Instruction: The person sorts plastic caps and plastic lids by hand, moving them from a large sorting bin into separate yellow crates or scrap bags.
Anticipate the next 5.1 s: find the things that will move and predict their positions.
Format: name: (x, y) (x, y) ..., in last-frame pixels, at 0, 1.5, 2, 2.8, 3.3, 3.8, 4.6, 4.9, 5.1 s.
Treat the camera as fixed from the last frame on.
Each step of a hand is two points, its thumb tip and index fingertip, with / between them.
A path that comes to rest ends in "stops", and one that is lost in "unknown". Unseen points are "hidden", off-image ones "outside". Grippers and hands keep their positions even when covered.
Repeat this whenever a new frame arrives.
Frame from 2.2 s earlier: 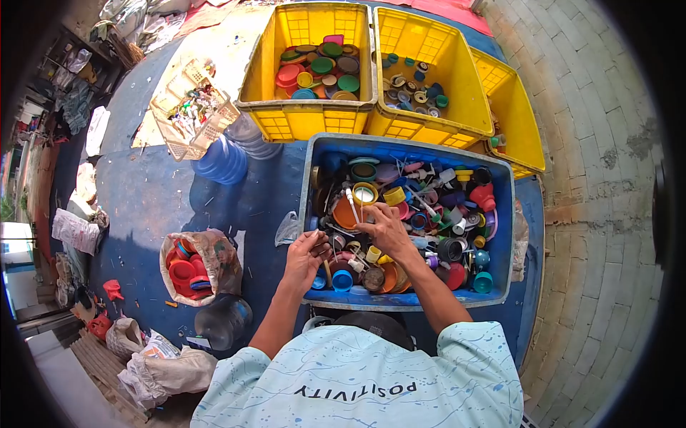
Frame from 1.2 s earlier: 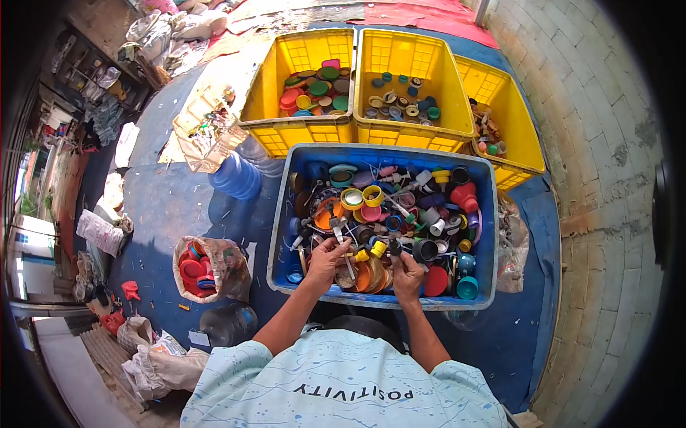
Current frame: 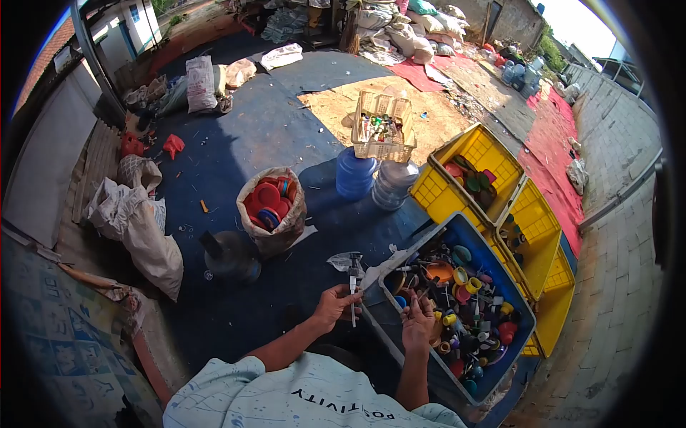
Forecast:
white pump dispenser with black head: (353, 280) (343, 126) (359, 87) (390, 100) (401, 88) hidden hidden hidden hidden
black pump dispenser with thin tube: (414, 293) (394, 143) (385, 96) (402, 102) (407, 92) hidden hidden hidden hidden
left hand: (358, 294)/(359, 291) (347, 131)/(346, 132) (362, 90)/(361, 93) (394, 100)/(392, 104) (405, 89)/(399, 96) (373, 117)/(375, 122) (357, 158)/(356, 162) (379, 166)/(377, 169) (391, 196)/(388, 200)
right hand: (418, 302)/(420, 294) (390, 146)/(389, 146) (383, 99)/(383, 100) (402, 104)/(401, 106) (408, 95)/(407, 100) (409, 129)/(408, 134) (394, 162)/(396, 166) (399, 181)/(403, 185) (398, 232)/(402, 234)

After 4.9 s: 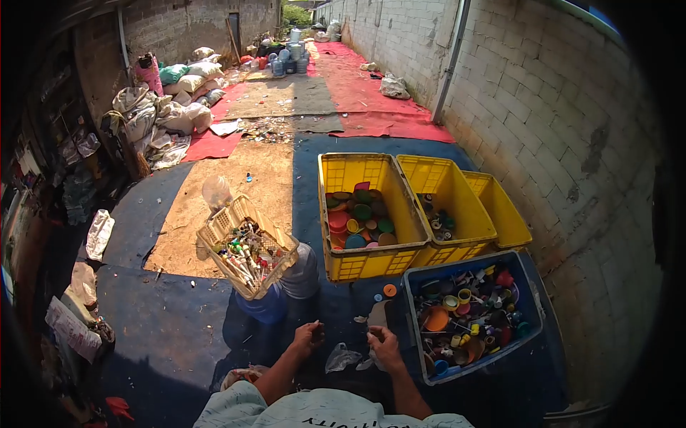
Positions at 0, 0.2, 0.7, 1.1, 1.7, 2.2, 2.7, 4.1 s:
green-headed pump dispenser: hidden hidden hidden hidden (496, 297) (487, 294) (491, 301) (534, 303)
left hand: (318, 321)/(319, 325) (361, 336)/(363, 340) (475, 356)/(472, 364) (487, 327)/(485, 334) (459, 328)/(460, 331) (474, 342)/(473, 343) (479, 346)/(479, 346) (492, 297)/(487, 302)
right hand: (370, 334)/(370, 328) (420, 368)/(418, 361) (509, 401)/(509, 399) (517, 362)/(516, 359) (509, 322)/(507, 317) (488, 297)/(481, 292) (491, 298)/(486, 302) (533, 312)/(528, 313)

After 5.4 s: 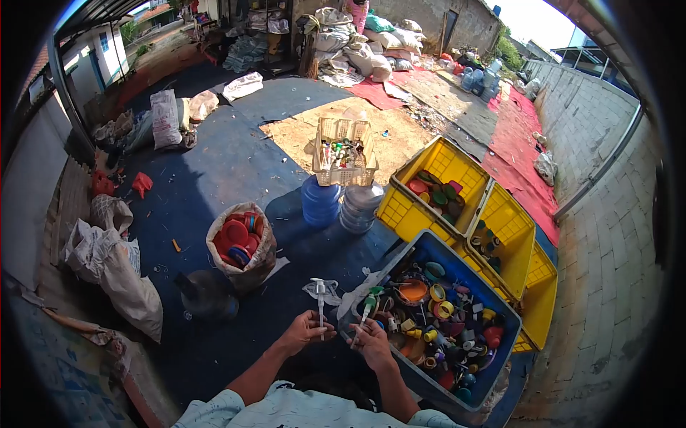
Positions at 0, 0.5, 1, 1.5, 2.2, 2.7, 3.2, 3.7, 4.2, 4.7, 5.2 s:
white pump dispenser: (320, 296) (294, 246) (326, 180) (333, 139) (344, 136) hidden hidden hidden hidden hidden hidden
green-headed pump dispenser: (369, 306) (336, 244) (360, 187) (355, 134) (352, 129) hidden hidden hidden hidden hidden hidden
left hand: (326, 328)/(325, 320) (300, 273)/(297, 262) (326, 200)/(326, 193) (333, 148)/(333, 146) (347, 140)/(342, 140) (337, 147)/(335, 151) (355, 165)/(354, 168) (395, 240)/(393, 243) (426, 337)/(424, 337) (458, 348)/(454, 349) (391, 299)/(390, 299)
right hand: (359, 327)/(358, 322) (328, 264)/(328, 262) (348, 203)/(348, 204) (346, 146)/(346, 148) (348, 137)/(350, 141) (356, 151)/(364, 156) (357, 184)/(367, 192) (344, 273)/(355, 282) (355, 401)/(358, 405) (429, 412)/(434, 411) (421, 347)/(420, 338)

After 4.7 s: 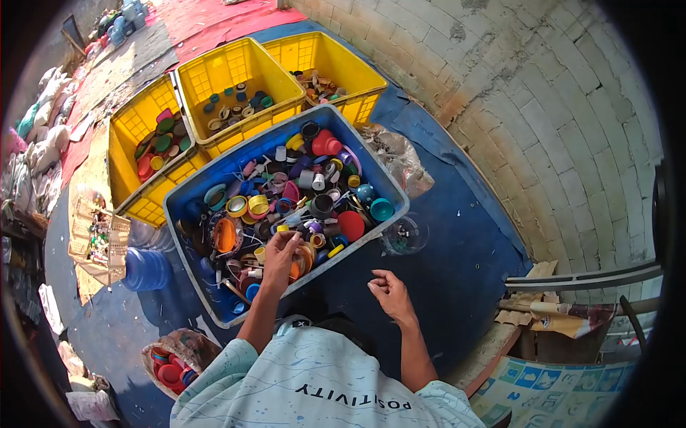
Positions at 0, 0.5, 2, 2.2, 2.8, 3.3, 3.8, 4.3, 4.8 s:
larger blue cap: (254, 292) (254, 292) (260, 240) (260, 242) (273, 219) (295, 172) (257, 79) hidden hidden
smaller blue cap: hidden (225, 312) hidden hidden (237, 224) (260, 174) (247, 79) hidden hidden
left hand: (296, 234)/(298, 234) (203, 312)/(204, 309) (236, 298)/(236, 299) (235, 298)/(233, 298) (239, 236)/(238, 237) (263, 182)/(264, 186) (238, 118)/(239, 121) (252, 246)/(262, 252) (234, 265)/(241, 267)
right hand: (372, 285)/(376, 273) (279, 274)/(267, 273) (267, 236)/(266, 236) (268, 239)/(267, 238) (280, 224)/(280, 226) (298, 174)/(299, 175) (299, 106)/(296, 102) (321, 195)/(317, 191) (282, 217)/(277, 206)

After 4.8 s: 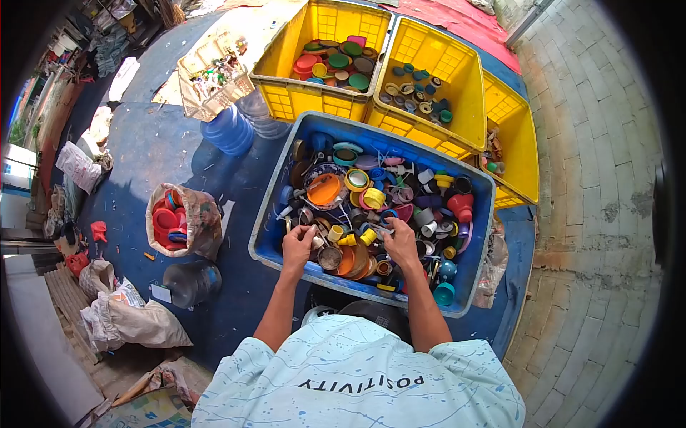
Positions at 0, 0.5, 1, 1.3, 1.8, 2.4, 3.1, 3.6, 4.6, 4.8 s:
wide yellow cap: (374, 198) (373, 197) (386, 220) (404, 236) (415, 250) (413, 253) (351, 252) (366, 251) (487, 269) (506, 262)
small yellow cap: (368, 236) (368, 236) (368, 236) (368, 236) (368, 236) (369, 235) (311, 228) (311, 220) (430, 241) (472, 239)
left hand: (313, 227)/(316, 232) (316, 229)/(316, 231) (342, 223)/(339, 225) (355, 203)/(350, 203) (366, 184)/(362, 178) (378, 241)/(371, 223) (314, 229)/(309, 219) (310, 216)/(311, 213) (446, 239)/(441, 236) (488, 237)/(483, 235)
right hand: (384, 232)/(389, 220) (376, 206)/(383, 187) (387, 225)/(395, 217) (408, 240)/(410, 236) (423, 252)/(420, 248) (419, 255)/(420, 249) (354, 247)/(354, 240) (369, 251)/(372, 239) (502, 270)/(500, 257) (523, 264)/(520, 252)

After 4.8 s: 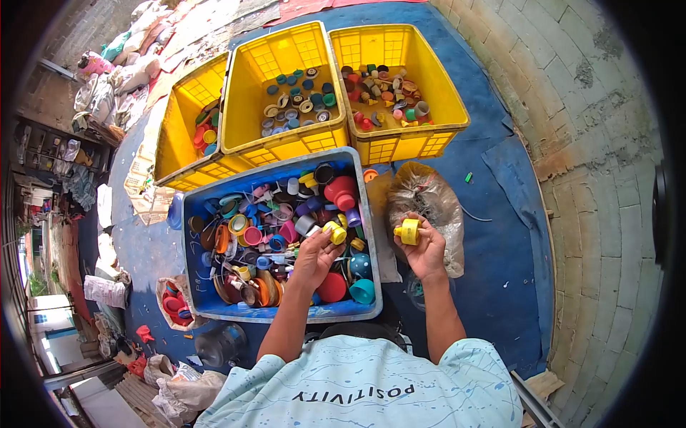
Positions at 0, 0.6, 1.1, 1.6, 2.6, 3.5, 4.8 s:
wide yellow cap: (409, 231) (430, 142) hidden hidden hidden hidden hidden
small yellow cap: (334, 232) (394, 140) hidden hidden hidden hidden hidden
red funnel-shaped cup: (341, 193) (341, 193) (341, 193) (341, 193) (333, 193) (388, 257) (396, 251)
teal plastic cup: (362, 291) (362, 291) (362, 291) (362, 291) (362, 291) (364, 291) (344, 227)
left hand: (326, 230)/(332, 226) (389, 131)/(392, 135) (284, 204)/(294, 211) (256, 270)/(263, 271) (253, 284)/(257, 283) (358, 293)/(356, 276) (339, 243)/(336, 236)
right hand: (422, 229)/(412, 215) (446, 150)/(433, 136) (428, 214)/(428, 205) (349, 237)/(358, 223) (322, 207)/(340, 196) (409, 269)/(394, 264) (420, 247)/(402, 237)

